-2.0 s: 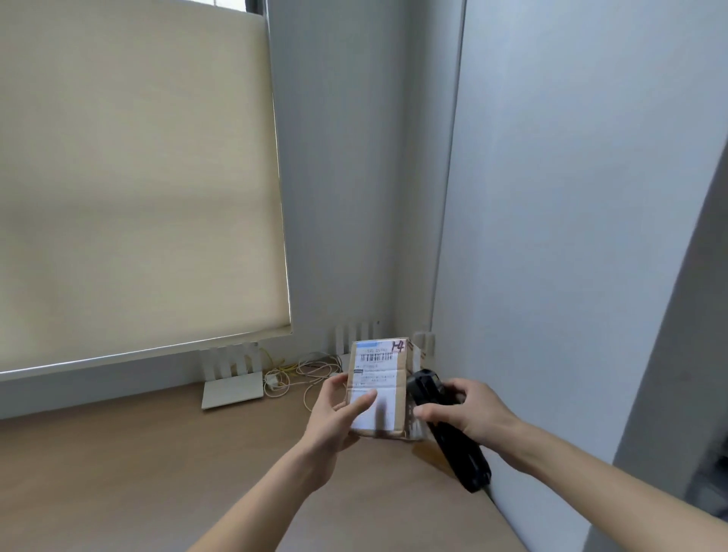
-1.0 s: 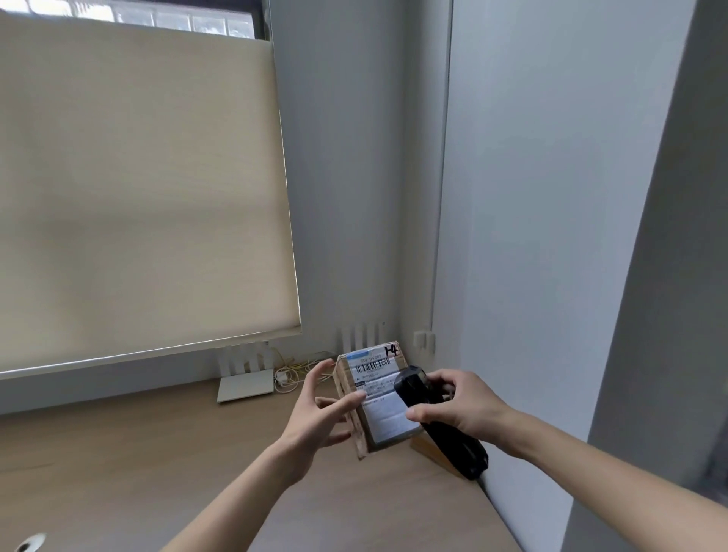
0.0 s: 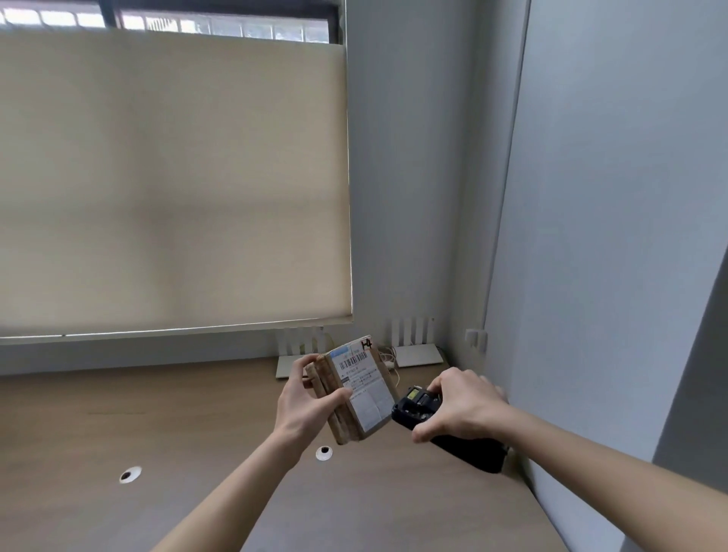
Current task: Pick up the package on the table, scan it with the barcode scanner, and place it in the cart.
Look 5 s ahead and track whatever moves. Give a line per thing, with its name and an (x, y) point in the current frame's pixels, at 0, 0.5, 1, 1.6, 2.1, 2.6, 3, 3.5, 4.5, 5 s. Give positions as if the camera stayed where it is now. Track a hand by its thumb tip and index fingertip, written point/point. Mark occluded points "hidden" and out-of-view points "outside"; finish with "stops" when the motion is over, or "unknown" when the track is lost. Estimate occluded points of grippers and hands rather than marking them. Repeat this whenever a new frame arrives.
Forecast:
black handheld barcode scanner: (450, 430) (325, 443) outside hidden hidden hidden outside outside (509, 456) (522, 422)
flat cardboard package marked 1-4: (355, 389) (240, 397) outside hidden hidden hidden hidden hidden hidden hidden
left hand: (351, 390)/(324, 357) (225, 405)/(182, 389) outside unknown
right hand: (410, 435)/(425, 400) (276, 448)/(304, 421) outside unknown

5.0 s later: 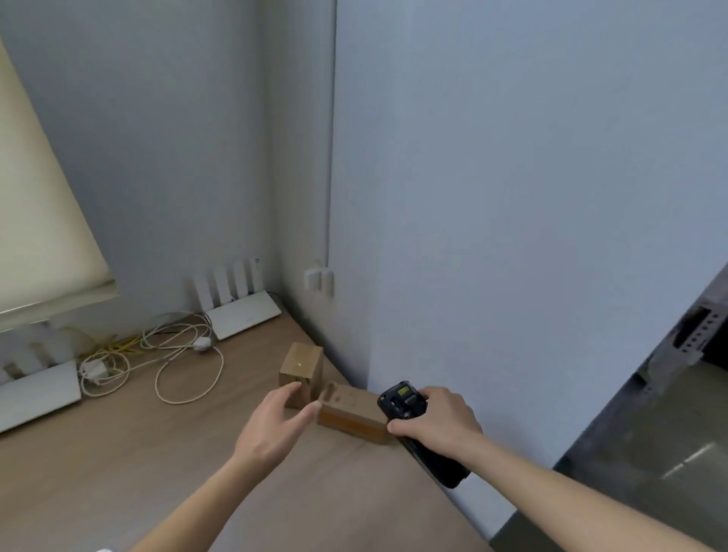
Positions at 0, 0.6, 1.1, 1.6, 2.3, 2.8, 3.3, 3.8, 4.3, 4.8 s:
black handheld barcode scanner: (423, 435) (406, 419) (394, 422) (387, 454) outside hidden hidden hidden hidden hidden
long cardboard package with orange tape: (354, 412) (354, 412) (351, 413) (333, 439) outside hidden hidden hidden hidden hidden
left hand: (317, 401)/(298, 381) (339, 399)/(319, 386) (338, 404)/(318, 395) (301, 428)/(293, 442) outside unknown
right hand: (388, 430)/(405, 413) (382, 409)/(398, 405) (373, 413)/(389, 405) (365, 442)/(382, 422) outside unknown

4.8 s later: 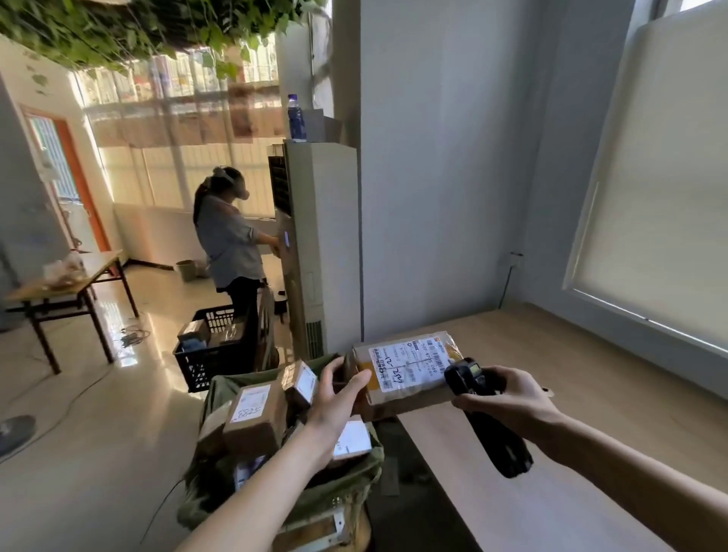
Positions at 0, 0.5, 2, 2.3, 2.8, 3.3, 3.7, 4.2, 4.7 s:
black handheld barcode scanner: (489, 418) (368, 371) (358, 404) (359, 404) (365, 396) (400, 373) (514, 401) hidden hidden
long cardboard package with orange tape: (407, 371) (321, 370) (331, 390) (331, 388) (330, 391) (330, 391) (330, 391) hidden hidden
left hand: (368, 372)/(351, 360) (309, 381)/(297, 377) (319, 397)/(314, 391) (321, 393)/(317, 387) (318, 382)/(309, 380) (328, 357)/(319, 350) (427, 355)/(416, 339) outside unknown
right hand: (455, 406)/(464, 389) (344, 366)/(353, 355) (338, 403)/(345, 389) (339, 403)/(346, 389) (344, 396)/(353, 380) (375, 366)/(390, 347) (482, 390)/(497, 383) outside unknown

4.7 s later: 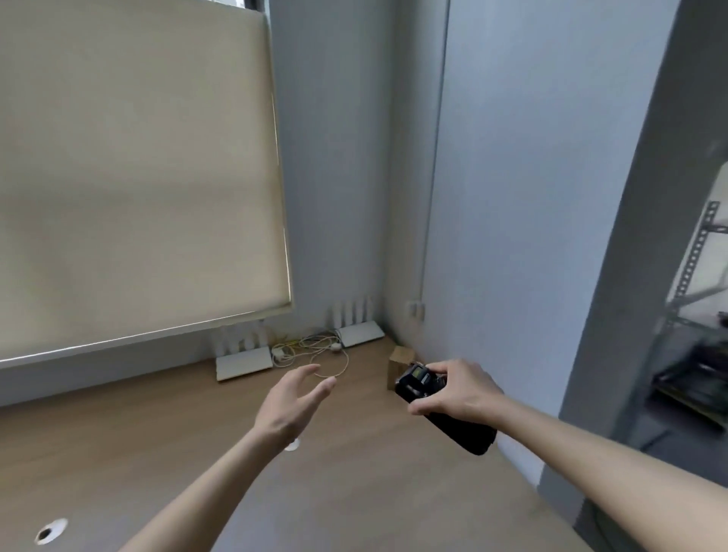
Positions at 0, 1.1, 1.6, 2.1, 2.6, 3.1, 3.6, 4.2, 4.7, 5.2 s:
black handheld barcode scanner: (446, 410) (443, 366) (424, 353) (424, 359) (430, 361) (421, 332) (417, 316) (419, 336) (427, 349) (422, 357)
small cardboard box with handwritten number: (399, 366) (399, 366) (402, 369) (402, 375) (399, 359) (379, 321) (362, 307) (340, 325) (335, 327) (321, 339)
left hand: (333, 378)/(320, 366) (397, 365)/(389, 370) (398, 363)/(399, 371) (392, 362)/(393, 371) (389, 354)/(387, 355) (380, 318)/(363, 311) (371, 309)/(331, 283) (359, 332)/(313, 295) (348, 337)/(308, 294) (338, 350)/(289, 307)
right hand: (406, 409)/(413, 387) (426, 363)/(433, 360) (410, 353)/(414, 351) (411, 352)/(414, 355) (415, 354)/(419, 348) (404, 329)/(410, 314) (397, 316)/(398, 298) (395, 343)/(393, 328) (403, 358)/(404, 341) (397, 369)/(396, 348)

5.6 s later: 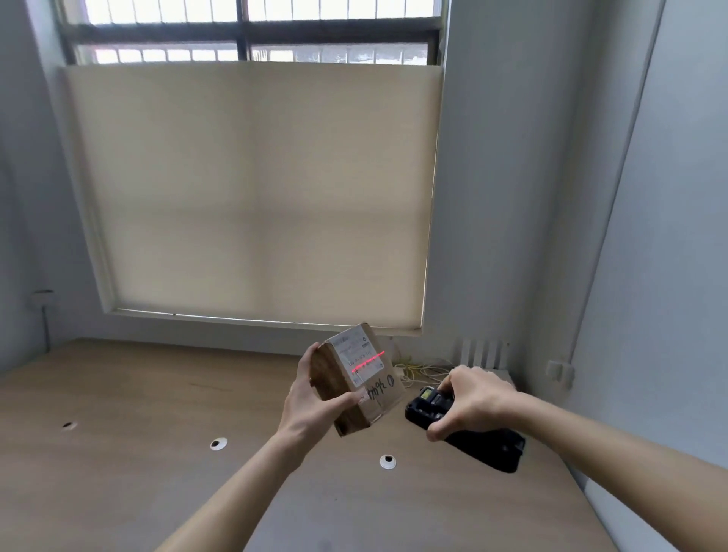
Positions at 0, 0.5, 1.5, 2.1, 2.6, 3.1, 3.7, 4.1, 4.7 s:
black handheld barcode scanner: (465, 430) (201, 460) hidden hidden outside outside outside outside outside
small cardboard box with handwritten number: (356, 378) (66, 427) hidden hidden hidden hidden hidden hidden hidden
left hand: (364, 396)/(322, 341) (50, 457)/outside unknown
right hand: (427, 436)/(439, 413) (141, 480)/(184, 449) unknown

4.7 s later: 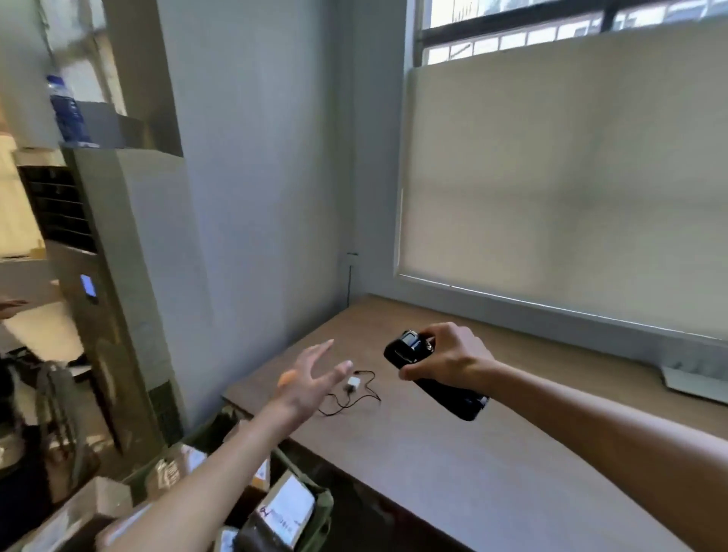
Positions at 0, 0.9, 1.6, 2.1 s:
black handheld barcode scanner: (437, 376) outside outside outside
left hand: (350, 362)/(333, 339) outside outside outside
right hand: (399, 372)/(416, 352) outside outside outside

